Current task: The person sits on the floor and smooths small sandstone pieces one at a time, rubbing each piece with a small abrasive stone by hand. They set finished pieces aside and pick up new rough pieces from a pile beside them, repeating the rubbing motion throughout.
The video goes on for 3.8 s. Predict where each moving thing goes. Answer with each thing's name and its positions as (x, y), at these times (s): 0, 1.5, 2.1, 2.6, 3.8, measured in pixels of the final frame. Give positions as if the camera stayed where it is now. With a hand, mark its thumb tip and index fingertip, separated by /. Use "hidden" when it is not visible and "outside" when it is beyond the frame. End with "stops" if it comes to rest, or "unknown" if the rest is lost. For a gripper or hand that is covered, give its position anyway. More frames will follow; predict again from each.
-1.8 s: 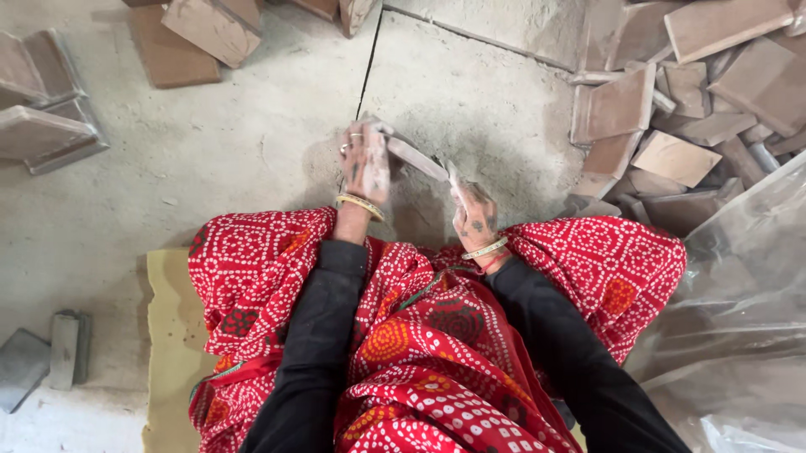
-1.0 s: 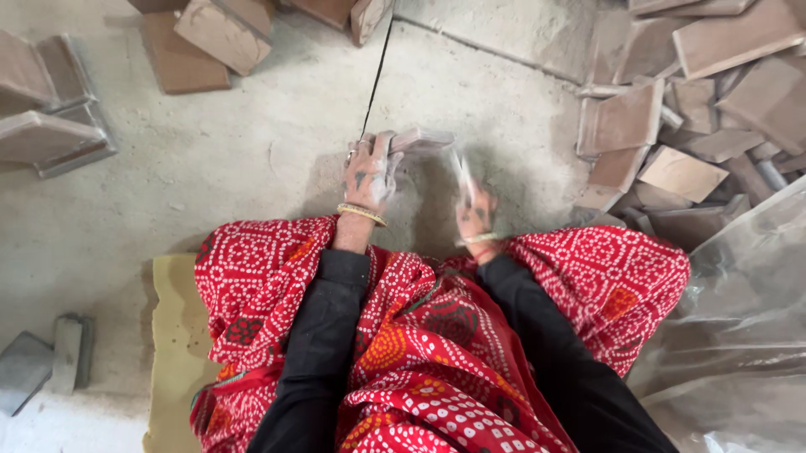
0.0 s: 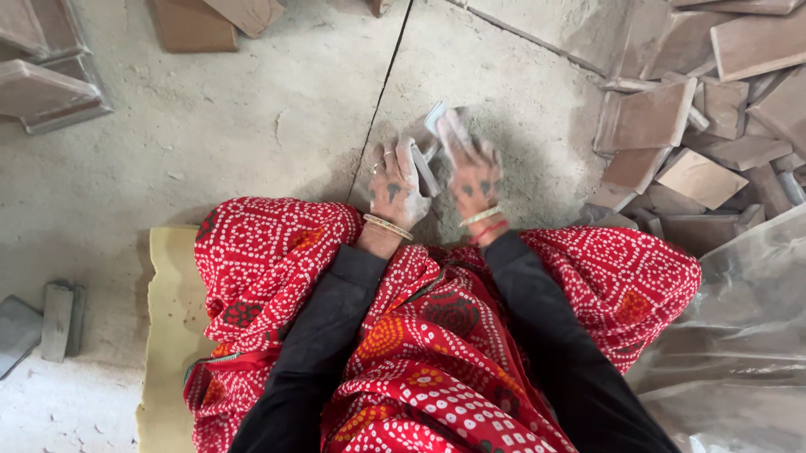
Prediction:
T-shaped pinkish sandstone piece: (419, 154) (437, 146) (437, 147) (439, 146) (390, 134)
pale blue-grey abrasive sheet: (440, 125) (472, 120) (459, 145) (471, 113) (420, 73)
left hand: (426, 185)/(408, 138) (427, 180)/(419, 145) (432, 187)/(432, 158) (426, 190)/(415, 152) (404, 178)/(362, 134)
right hand: (461, 152)/(448, 122) (476, 168)/(466, 130) (487, 177)/(461, 150) (476, 158)/(468, 123) (423, 101)/(425, 76)

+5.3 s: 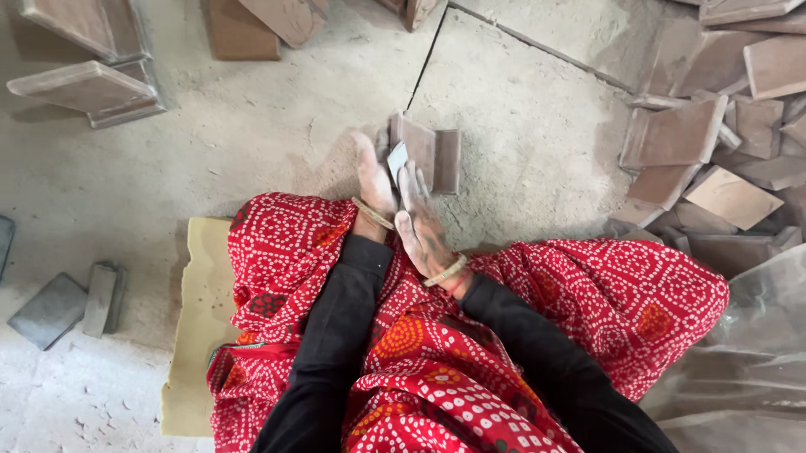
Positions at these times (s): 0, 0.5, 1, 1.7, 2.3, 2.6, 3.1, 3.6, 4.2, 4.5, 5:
T-shaped pinkish sandstone piece: (422, 155) (432, 155) (414, 147) (429, 158) (434, 163) (431, 163) (434, 161) (430, 165) (437, 164) (430, 174) (410, 154)
pale blue-grey abrasive sheet: (399, 164) (399, 127) (424, 127) (462, 182) (458, 181) (455, 151) (455, 202) (452, 161) (460, 207) (449, 150) (477, 224)
left hand: (350, 134)/(394, 114) (354, 134)/(388, 115) (392, 124)/(403, 120) (444, 153)/(419, 116) (445, 160)/(431, 133) (430, 167)/(440, 150) (447, 147)/(429, 125) (438, 157)/(430, 140) (445, 154)/(429, 129) (424, 156)/(438, 153) (386, 146)/(386, 134)
right hand: (402, 209)/(408, 165) (396, 186)/(415, 139) (407, 152)/(409, 143) (471, 198)/(474, 158) (445, 181)/(457, 166) (433, 165)/(440, 128) (447, 194)/(466, 182) (450, 161)/(450, 139) (449, 191)/(448, 175) (454, 130)/(458, 114) (472, 210)/(478, 196)

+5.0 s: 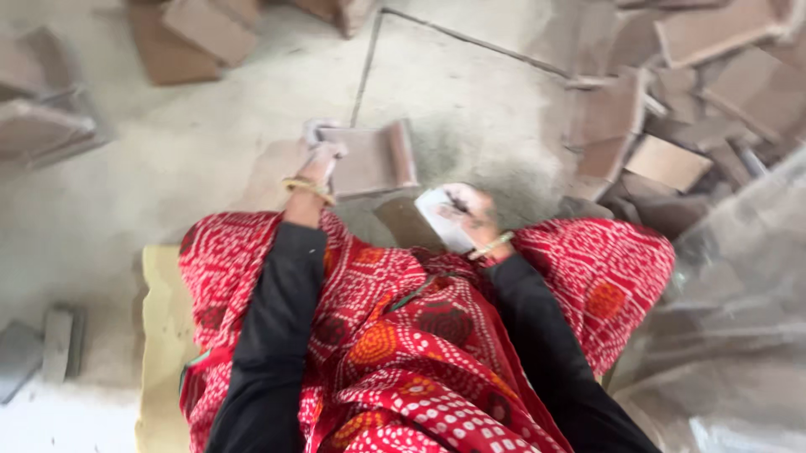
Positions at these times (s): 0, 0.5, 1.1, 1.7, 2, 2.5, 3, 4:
T-shaped pinkish sandstone piece: (368, 159) (379, 172) (382, 170) (382, 174) (382, 171) (378, 131) (396, 140) (408, 136)
pale blue-grey abrasive sheet: (442, 219) (410, 176) (419, 180) (410, 164) (411, 139) (435, 220) (426, 134) (448, 210)
left hand: (343, 154)/(341, 142) (365, 140)/(335, 140) (366, 143)/(335, 136) (378, 149)/(348, 149) (371, 141)/(347, 142) (375, 142)/(350, 118) (396, 150)/(389, 131) (403, 143)/(394, 126)
right hand: (435, 206)/(440, 191) (416, 163)/(429, 153) (422, 175)/(429, 153) (415, 158)/(405, 132) (416, 132)/(414, 98) (432, 195)/(433, 196) (430, 116)/(433, 102) (452, 194)/(457, 174)

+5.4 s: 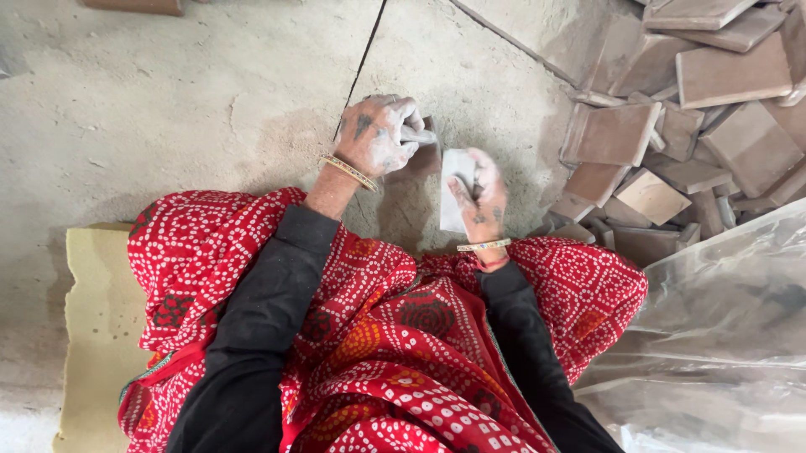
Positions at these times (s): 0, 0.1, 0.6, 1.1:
pale blue-grey abrasive sheet: (455, 189) (457, 185) (454, 147) (449, 142)
left hand: (421, 140)/(409, 127) (418, 139)/(413, 126) (424, 146)/(420, 140) (424, 144)/(419, 136)
right hand: (451, 177)/(470, 148) (451, 173)/(480, 141) (447, 126)/(454, 96) (448, 122)/(460, 88)

